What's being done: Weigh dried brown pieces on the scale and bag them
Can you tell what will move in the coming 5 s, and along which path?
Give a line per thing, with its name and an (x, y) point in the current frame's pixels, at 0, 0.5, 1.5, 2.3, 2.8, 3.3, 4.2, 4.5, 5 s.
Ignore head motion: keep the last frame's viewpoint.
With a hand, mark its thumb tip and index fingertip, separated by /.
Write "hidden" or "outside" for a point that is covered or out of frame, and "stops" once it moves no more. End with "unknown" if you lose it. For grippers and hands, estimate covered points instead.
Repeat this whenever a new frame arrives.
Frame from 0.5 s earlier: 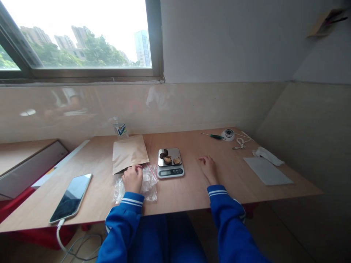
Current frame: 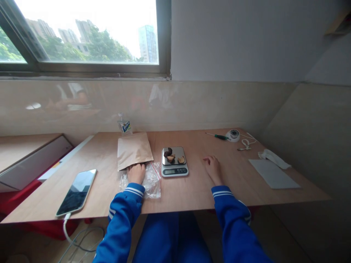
curled dried peel piece: hidden hidden hidden (140, 168) (152, 165) (176, 151) stops

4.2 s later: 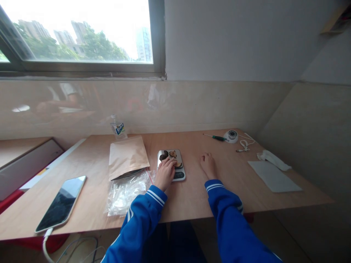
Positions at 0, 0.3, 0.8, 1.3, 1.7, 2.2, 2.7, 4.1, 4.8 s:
left hand: (174, 167)/(178, 163) (165, 164)/(168, 160) (133, 180)/(136, 175) (137, 174)/(137, 176) (136, 176)/(135, 173) (133, 173)/(131, 172) (132, 172)/(130, 173) (132, 174)/(130, 171) (133, 175)/(133, 174)
right hand: (204, 157)/(201, 158) (204, 157)/(201, 157) (204, 157)/(201, 158) (204, 157)/(201, 158) (203, 157)/(201, 158) (191, 163)/(187, 160) (182, 169)/(177, 160) (184, 168)/(179, 162) (185, 167)/(180, 163)

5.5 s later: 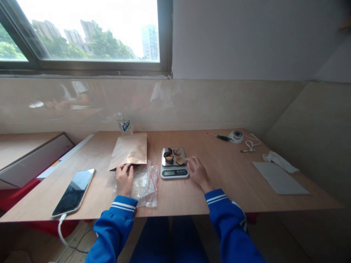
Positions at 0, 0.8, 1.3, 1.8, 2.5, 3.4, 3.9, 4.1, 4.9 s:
clear zip bag: (143, 186) (131, 190) (144, 185) stops
small dried peel piece: (128, 168) (159, 166) (173, 159) (173, 159) (175, 160) stops
left hand: (131, 167)/(132, 164) (158, 175)/(162, 175) (172, 160)/(175, 163) (171, 160)/(173, 160) (171, 163)/(173, 162) (136, 171)/(137, 167) (136, 170)/(136, 168) (132, 170)/(133, 167) (134, 172)/(133, 166)
right hand: (189, 164)/(185, 160) (187, 165)/(183, 159) (190, 163)/(186, 158) (190, 163)/(187, 158) (188, 164)/(183, 158) (190, 163)/(188, 157) (190, 164)/(186, 160) (182, 176)/(178, 173) (167, 185)/(162, 178)

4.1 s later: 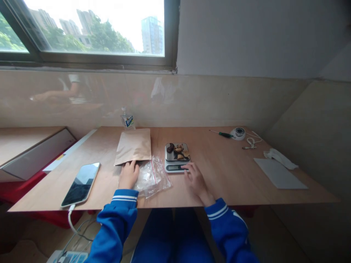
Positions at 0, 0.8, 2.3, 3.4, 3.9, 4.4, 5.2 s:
tan dried peel piece: (186, 155) (186, 155) (186, 155) (186, 155) (187, 155) (187, 155) (193, 159)
cup-shaped dried peel piece: (178, 150) (178, 150) (178, 150) (178, 150) hidden hidden (200, 155)
large flat dried peel piece: hidden hidden (134, 164) (162, 164) (163, 165) (162, 165) (178, 153)
left hand: (137, 165)/(137, 162) (138, 167)/(138, 161) (132, 167)/(134, 164) (159, 159)/(158, 156) stops
right hand: (187, 171)/(182, 168) (172, 179)/(167, 172) (186, 161)/(184, 152) (183, 164)/(180, 156) (177, 158)/(174, 150) (189, 157)/(186, 156) (201, 157)/(197, 153)

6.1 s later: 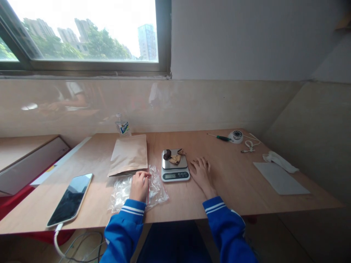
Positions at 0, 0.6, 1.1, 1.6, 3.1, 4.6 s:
small dried peel piece: hidden (203, 170) (203, 170) hidden (204, 168) (192, 165)
right hand: (191, 166)/(191, 163) (189, 162)/(186, 160) (200, 167)/(198, 160) (202, 169)/(200, 160) (206, 170)/(204, 163) (211, 174)/(206, 174)

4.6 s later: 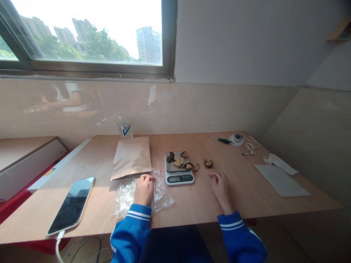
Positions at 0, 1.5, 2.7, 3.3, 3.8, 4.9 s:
cup-shaped dried peel piece: (208, 164) (208, 164) (209, 163) (187, 163) (185, 166) (185, 166)
small dried peel piece: (196, 167) (199, 167) (200, 175) stops
left hand: (150, 181)/(155, 181) (151, 180)/(155, 181) (169, 160)/(172, 155) (167, 161)/(169, 157) stops
right hand: (215, 177)/(210, 177) (199, 167)/(200, 169) (208, 164)/(206, 160) (186, 163)/(184, 160) (185, 156)/(180, 154) (198, 167)/(196, 165)

